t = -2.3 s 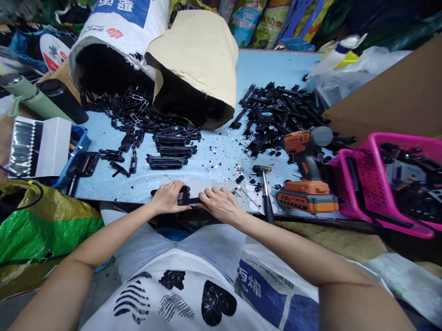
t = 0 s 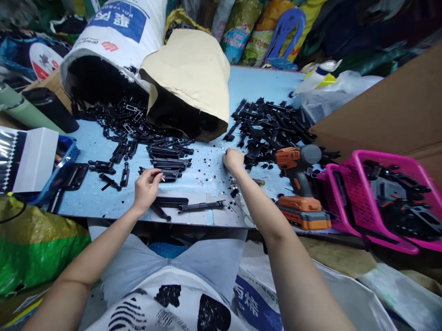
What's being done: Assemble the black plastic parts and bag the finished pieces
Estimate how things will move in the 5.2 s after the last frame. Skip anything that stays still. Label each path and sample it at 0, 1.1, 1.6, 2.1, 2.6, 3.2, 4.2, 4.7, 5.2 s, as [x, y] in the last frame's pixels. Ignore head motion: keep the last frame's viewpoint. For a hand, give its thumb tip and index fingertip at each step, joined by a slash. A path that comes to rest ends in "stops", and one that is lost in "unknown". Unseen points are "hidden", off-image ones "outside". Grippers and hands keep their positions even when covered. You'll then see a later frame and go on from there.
black plastic channel piece: [171, 201] [164, 205] [166, 204] [164, 205] [163, 204] [171, 252] [160, 190] [153, 194] [153, 194]
long black plastic arm: [202, 206] [198, 204] [200, 205] [202, 203] [201, 198] [208, 250] hidden hidden hidden
black plastic channel piece: hidden hidden hidden hidden hidden hidden hidden [198, 137] [189, 195]
left hand: [162, 173]/[162, 171] [146, 202]/[147, 198] [150, 205]/[154, 201] [164, 215]/[163, 217] [164, 213]/[161, 214] [171, 242]/[167, 241] [159, 178]/[156, 168] [133, 148]/[133, 144] unknown
right hand: [229, 155]/[228, 153] [188, 205]/[180, 201] [188, 210]/[182, 201] [151, 216]/[143, 201] [160, 217]/[155, 198] [211, 269]/[218, 244] [185, 129]/[189, 130] [200, 146]/[205, 142] [191, 202]/[191, 188]

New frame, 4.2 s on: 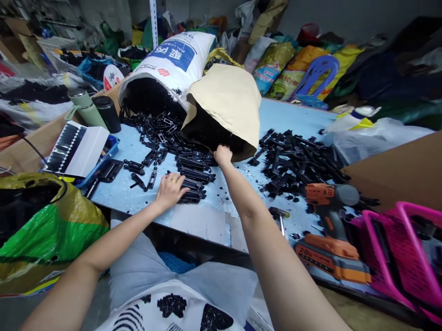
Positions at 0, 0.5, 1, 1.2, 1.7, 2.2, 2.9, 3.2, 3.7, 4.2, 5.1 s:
black plastic channel piece: hidden [226, 156] [211, 209] [207, 215] [213, 216] [207, 220] [205, 212] [203, 215] [199, 225] [191, 214] [183, 217]
short black plastic link: hidden hidden hidden [193, 205] [184, 208] [193, 213] [195, 212] [196, 213] hidden hidden hidden
long black plastic arm: hidden hidden hidden hidden hidden hidden hidden hidden hidden [254, 194] [211, 231]
left hand: [186, 187]/[184, 176] [164, 154]/[164, 151] unknown
right hand: [214, 146]/[217, 148] [227, 165]/[232, 162] [213, 216]/[214, 203] [209, 208]/[204, 196] [217, 223]/[208, 215] [210, 214]/[203, 199] [200, 224]/[200, 200] [198, 222]/[205, 199] [250, 182]/[258, 176] [249, 181]/[265, 179] [206, 236]/[213, 231]

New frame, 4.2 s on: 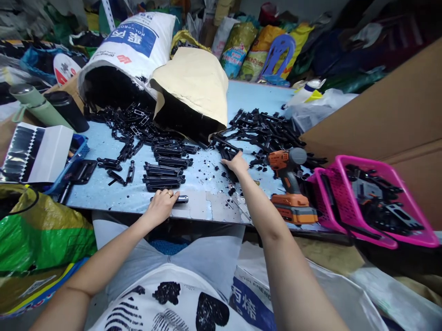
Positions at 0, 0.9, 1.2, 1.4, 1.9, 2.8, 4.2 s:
black plastic channel piece: [173, 199] [165, 203] [163, 203] [163, 203] [179, 204] [169, 202] [170, 202]
long black plastic arm: [229, 171] [192, 210] [188, 208] [187, 207] [195, 210] [198, 204] [203, 206]
left hand: [171, 200]/[179, 193] [185, 219]/[181, 198] [182, 214]/[179, 199] [182, 214]/[177, 201] [217, 163]/[222, 159] [150, 195]/[152, 192] [165, 212]/[162, 219]
right hand: [223, 161]/[237, 156] [188, 215]/[195, 210] [186, 211]/[192, 207] [186, 210]/[192, 205] [198, 210]/[198, 202] [190, 200]/[189, 197] [156, 208]/[150, 197]

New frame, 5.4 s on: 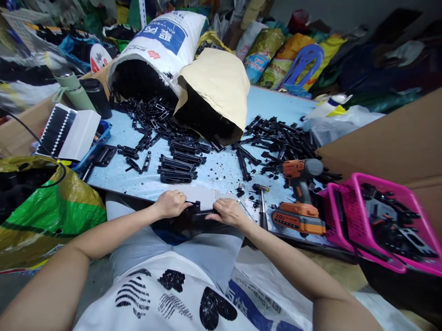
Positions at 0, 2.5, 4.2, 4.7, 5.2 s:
orange cordless drill: [300, 195] [199, 120] hidden [224, 139] [236, 139]
left hand: [191, 205]/[184, 204] [206, 170]/[198, 156] [196, 188]/[188, 169] [188, 202]/[183, 176] [189, 201]/[184, 175]
right hand: [207, 218]/[217, 212] [190, 131]/[193, 128] unknown

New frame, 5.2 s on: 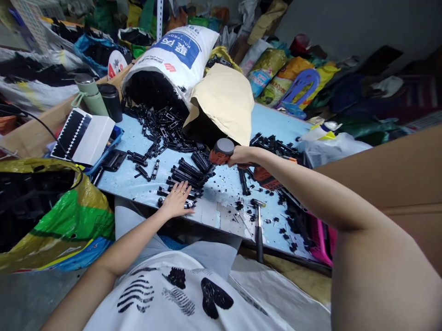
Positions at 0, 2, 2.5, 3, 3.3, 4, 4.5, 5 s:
orange cordless drill: [245, 162] [238, 208] [298, 213] [295, 215] stops
bunch of assembled black plastic pieces: [188, 178] [188, 178] [188, 178] [188, 178] [188, 178] [188, 183] [185, 188] [185, 187]
left hand: [195, 213]/[191, 187] [193, 211]/[192, 188] [194, 208]/[188, 205] [192, 209]/[192, 207] [193, 210]/[194, 206] [180, 213]/[179, 216] [179, 194]/[180, 196] [174, 202]/[174, 204]
right hand: [228, 168]/[231, 166] [222, 216]/[222, 210] [281, 196]/[287, 197] [287, 197]/[306, 195] [231, 172]/[232, 166] [202, 164]/[203, 158] [185, 180]/[191, 163] unknown

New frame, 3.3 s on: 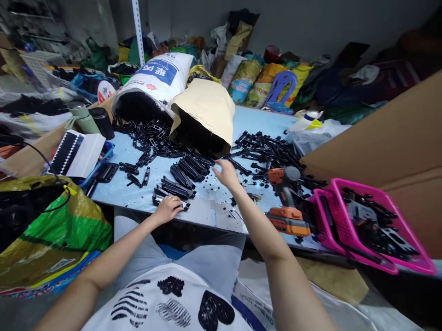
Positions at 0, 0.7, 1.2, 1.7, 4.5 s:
yellow and green woven sack: [54, 234] [54, 234] [54, 234] [54, 234] [52, 253]
bunch of assembled black plastic pieces: [183, 179] [179, 184] [173, 188] [174, 187] hidden
left hand: [183, 209]/[185, 205] [169, 212]/[169, 215] [168, 194]/[170, 197] [164, 203]/[165, 205] outside
right hand: [215, 167]/[216, 162] [190, 165]/[190, 160] [174, 181]/[179, 166] unknown

